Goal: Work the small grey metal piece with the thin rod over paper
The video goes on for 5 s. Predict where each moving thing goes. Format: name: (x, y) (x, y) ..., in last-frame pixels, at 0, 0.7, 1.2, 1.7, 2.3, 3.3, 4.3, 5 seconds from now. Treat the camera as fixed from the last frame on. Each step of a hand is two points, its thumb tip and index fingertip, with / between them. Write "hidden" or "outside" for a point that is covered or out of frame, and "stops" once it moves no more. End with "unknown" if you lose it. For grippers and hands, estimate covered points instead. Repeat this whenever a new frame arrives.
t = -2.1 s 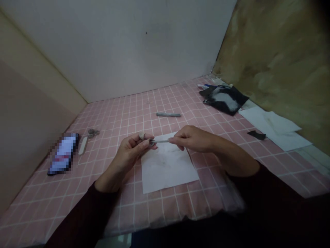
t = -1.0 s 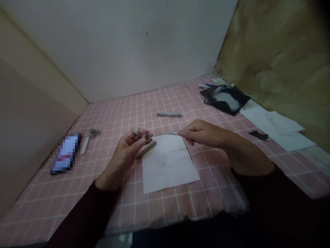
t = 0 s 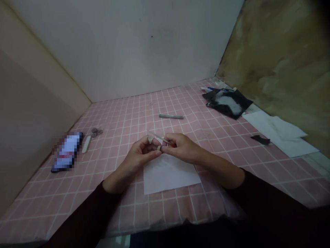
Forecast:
thin metal rod file: (160, 139) (158, 140) (157, 142) (158, 140) (168, 142) (162, 153) (164, 150) (166, 147)
left hand: (162, 153)/(159, 145) (160, 154)/(157, 148) (161, 149)/(161, 149) (160, 152)/(163, 148) (155, 149)/(156, 143) (159, 153)/(161, 152) (159, 152)/(159, 147) (159, 151)/(155, 144)
right hand: (162, 149)/(168, 150) (159, 150)/(169, 151) (163, 151)/(169, 153) (162, 150)/(169, 150) (175, 144)/(183, 153) (168, 150)/(181, 155) (169, 150)/(181, 156) (167, 147)/(180, 155)

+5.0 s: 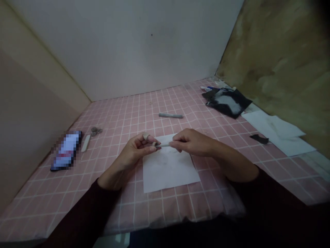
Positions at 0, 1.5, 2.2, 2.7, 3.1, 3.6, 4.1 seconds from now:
thin metal rod file: (166, 145) (160, 150) (161, 151) (167, 147) (162, 146) (164, 145) (162, 144)
left hand: (158, 150)/(155, 142) (158, 147)/(157, 151) (158, 149)/(158, 149) (157, 149)/(156, 145) (156, 149)/(155, 142) stops

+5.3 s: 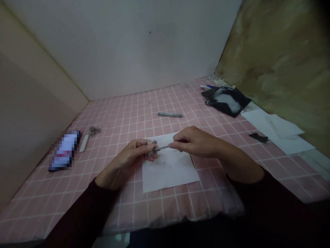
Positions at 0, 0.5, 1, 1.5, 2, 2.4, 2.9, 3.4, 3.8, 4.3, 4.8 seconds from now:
thin metal rod file: (166, 147) (159, 150) (167, 146) (158, 145) (165, 145) (161, 145) (164, 147) (159, 151) (160, 152) (164, 147) (163, 146)
left hand: (156, 146)/(158, 150) (156, 149)/(159, 148) (155, 149)/(157, 145) (156, 149)/(154, 142) (156, 148)/(155, 142) (155, 146)/(155, 142) (155, 145)/(158, 149) (156, 148)/(159, 152) (156, 149)/(159, 151) (156, 150)/(158, 147) (155, 149)/(154, 143)

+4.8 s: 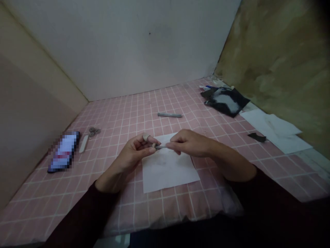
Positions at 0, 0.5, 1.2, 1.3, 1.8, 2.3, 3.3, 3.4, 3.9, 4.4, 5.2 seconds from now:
thin metal rod file: (163, 146) (161, 145) (159, 147) (161, 148) (161, 150) (165, 150) (166, 146) (163, 146) (163, 149) (161, 152) (167, 147)
small grey metal ring: (155, 147) (154, 145) (156, 149) (155, 150) (155, 153) (155, 153) (155, 147) (155, 147) (156, 151) (155, 155) (155, 149)
left hand: (156, 150)/(155, 143) (155, 148)/(154, 142) (155, 146)/(158, 146) (156, 146)/(159, 148) (157, 148)/(158, 154) (156, 149)/(158, 151) (155, 150)/(154, 143) (155, 150)/(154, 144) (156, 149)/(158, 149) (157, 149)/(159, 154) (155, 151)/(155, 146)

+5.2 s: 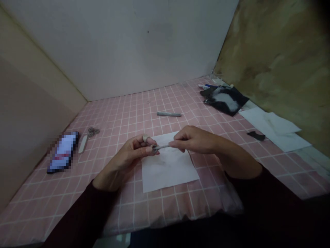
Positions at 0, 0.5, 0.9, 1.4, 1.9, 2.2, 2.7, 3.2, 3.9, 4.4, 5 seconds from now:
thin metal rod file: (166, 146) (157, 146) (161, 148) (161, 150) (164, 146) (170, 132) (153, 135) (154, 135) (154, 136) (158, 139) (161, 130)
left hand: (154, 150)/(154, 145) (154, 148)/(152, 142) (155, 149)/(157, 147) (156, 150)/(159, 151) (153, 149)/(154, 144) (149, 146)/(150, 137) (152, 149)/(152, 142) (154, 151)/(155, 144) (153, 148)/(153, 139) (158, 146)/(158, 145) (151, 145)/(152, 140)
right hand: (166, 147)/(182, 154) (164, 145)/(180, 153) (165, 147)/(182, 152) (165, 149)/(180, 156) (167, 146)/(184, 152) (173, 131)/(188, 141) (154, 148)/(160, 143) (152, 145)/(160, 145) (152, 143)/(161, 149) (158, 146)/(167, 150) (167, 132)/(170, 141)

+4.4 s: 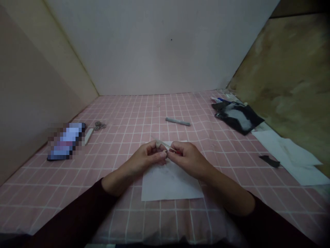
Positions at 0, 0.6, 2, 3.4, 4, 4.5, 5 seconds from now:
thin metal rod file: (167, 146) (173, 138) (166, 151) (166, 152) (166, 152) stops
small grey metal ring: (167, 154) (160, 149) (160, 151) (160, 154) (161, 154) (163, 153) (165, 154)
left hand: (167, 154)/(166, 152) (161, 151)/(162, 147) (160, 149)/(160, 152) (161, 148)/(161, 156) (162, 148)/(161, 155) (165, 155)/(161, 150) (164, 155)/(163, 151)
right hand: (167, 153)/(175, 160) (181, 141)/(181, 152) (170, 152)/(178, 160) (169, 154)/(178, 161) (168, 153)/(179, 161) (169, 153)/(180, 162) (167, 155)/(179, 165)

